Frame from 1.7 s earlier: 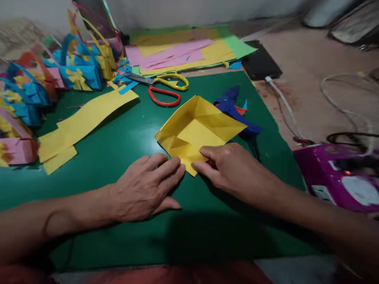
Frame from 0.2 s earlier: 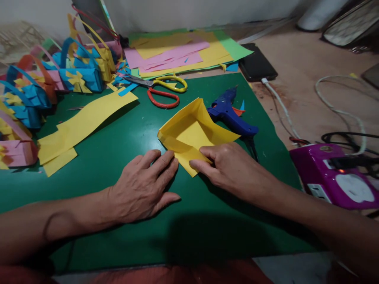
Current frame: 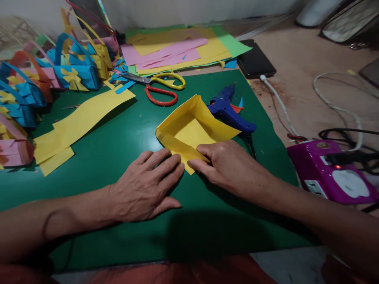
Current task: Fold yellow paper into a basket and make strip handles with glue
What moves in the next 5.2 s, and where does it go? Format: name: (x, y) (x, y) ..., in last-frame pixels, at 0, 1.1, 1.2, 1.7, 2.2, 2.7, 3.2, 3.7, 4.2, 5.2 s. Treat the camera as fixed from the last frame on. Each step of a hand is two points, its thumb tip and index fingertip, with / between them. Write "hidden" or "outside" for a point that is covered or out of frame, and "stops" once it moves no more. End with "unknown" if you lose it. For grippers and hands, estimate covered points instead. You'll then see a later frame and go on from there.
folded yellow paper basket: (194, 132) (194, 133) (195, 132) (185, 131) stops
left hand: (182, 205)/(183, 166) (186, 204)/(188, 167) (186, 203)/(187, 166) (178, 165)/(177, 167) (179, 166)/(176, 166) (173, 173)/(174, 172) (174, 174)/(174, 173) (179, 184)/(180, 169) (175, 186)/(177, 171) (175, 184)/(177, 171)
right hand: (193, 159)/(209, 169) (192, 179)/(190, 172) (191, 180)/(190, 172) (191, 168)/(189, 171) (186, 166)/(188, 171) (187, 161)/(191, 169) (186, 159)/(192, 167) (185, 160)/(191, 167) (193, 161)/(190, 163) (213, 176)/(199, 169)

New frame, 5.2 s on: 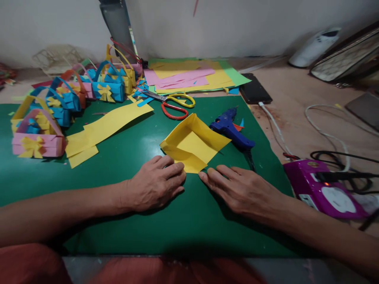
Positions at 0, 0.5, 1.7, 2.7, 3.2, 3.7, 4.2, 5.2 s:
folded yellow paper basket: (193, 144) (193, 143) (193, 144) (182, 143) (182, 141) (184, 143) (183, 142) (181, 145)
left hand: (183, 187)/(184, 176) (185, 188)/(185, 175) (185, 190)/(183, 179) (180, 176)/(178, 170) (179, 168)/(180, 173) (176, 165)/(174, 165) (174, 165)/(172, 164) (162, 168)/(170, 163)
right hand: (216, 182)/(204, 176) (204, 176)/(190, 169) (222, 157)/(212, 153) (196, 164)/(183, 166) (195, 166)/(182, 161) unknown

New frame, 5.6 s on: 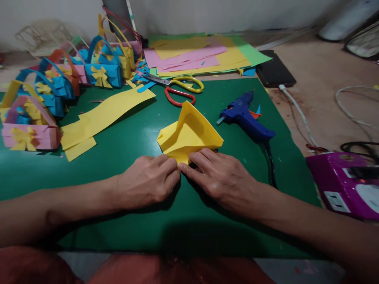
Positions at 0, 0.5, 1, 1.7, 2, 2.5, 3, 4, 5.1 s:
left hand: (176, 175)/(174, 174) (169, 164)/(172, 170) (175, 167)/(174, 172) (172, 162)/(169, 168) (165, 165)/(166, 167) (165, 166)/(162, 172) (167, 169)/(165, 170) (176, 179)/(171, 167) (171, 174)/(168, 166)
right hand: (193, 172)/(182, 166) (187, 169)/(188, 171) (186, 162)/(187, 168) (181, 160)/(188, 170) (182, 160)/(188, 171) (182, 161)/(187, 170) (182, 160)/(188, 169) (186, 160)/(189, 164) (180, 157)/(186, 169)

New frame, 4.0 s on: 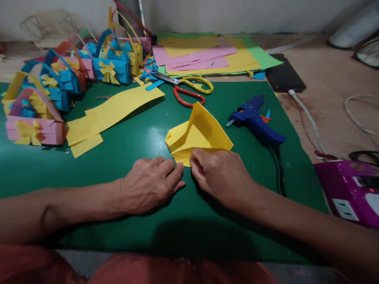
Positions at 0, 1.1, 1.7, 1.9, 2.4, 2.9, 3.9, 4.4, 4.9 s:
right hand: (194, 162)/(197, 166) (189, 159)/(196, 172) (189, 159)/(192, 170) (188, 160)/(192, 169) (196, 161)/(193, 159) (214, 178)/(193, 165) (212, 177)/(189, 165) (216, 180)/(194, 167) (210, 175)/(187, 161)

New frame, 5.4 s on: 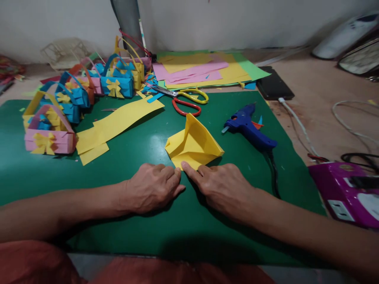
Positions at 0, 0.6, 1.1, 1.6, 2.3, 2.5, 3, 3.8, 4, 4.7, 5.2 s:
folded yellow paper basket: (192, 144) (194, 145) (194, 145) (196, 146) (195, 147) (196, 147) (204, 155) (204, 154) stops
left hand: (184, 186)/(179, 175) (169, 148)/(166, 148) (162, 144)/(172, 146) (172, 158)/(177, 157) (165, 174)/(174, 165) (167, 175)/(175, 165) (169, 175)/(175, 168) (171, 175)/(178, 170) (173, 181)/(182, 173) (197, 207)/(200, 184) (197, 213)/(198, 186)
right hand: (206, 180)/(185, 165) (208, 180)/(187, 168) (211, 178)/(193, 172) (217, 153)/(201, 139) (227, 171)/(206, 166) (227, 175)/(206, 167) (230, 184)/(212, 180) (224, 185)/(214, 188) (220, 178)/(213, 183) (209, 175)/(217, 185) (210, 175)/(221, 184)

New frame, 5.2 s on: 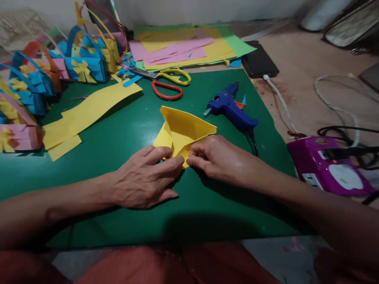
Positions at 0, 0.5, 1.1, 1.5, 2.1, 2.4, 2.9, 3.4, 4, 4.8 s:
left hand: (177, 196)/(179, 170) (177, 194)/(179, 171) (178, 192)/(187, 168) (178, 190)/(186, 169) (177, 187)/(185, 171) (180, 193)/(187, 169) (187, 198)/(189, 170) (180, 195)/(185, 172) stops
right hand: (191, 158)/(201, 166) (189, 158)/(200, 167) (191, 159)/(198, 161) (192, 161)/(202, 160) (192, 161)/(202, 161) (196, 160)/(202, 161) (204, 160)/(204, 163) (206, 159)/(205, 164) (206, 162)/(205, 171) (204, 158)/(206, 164)

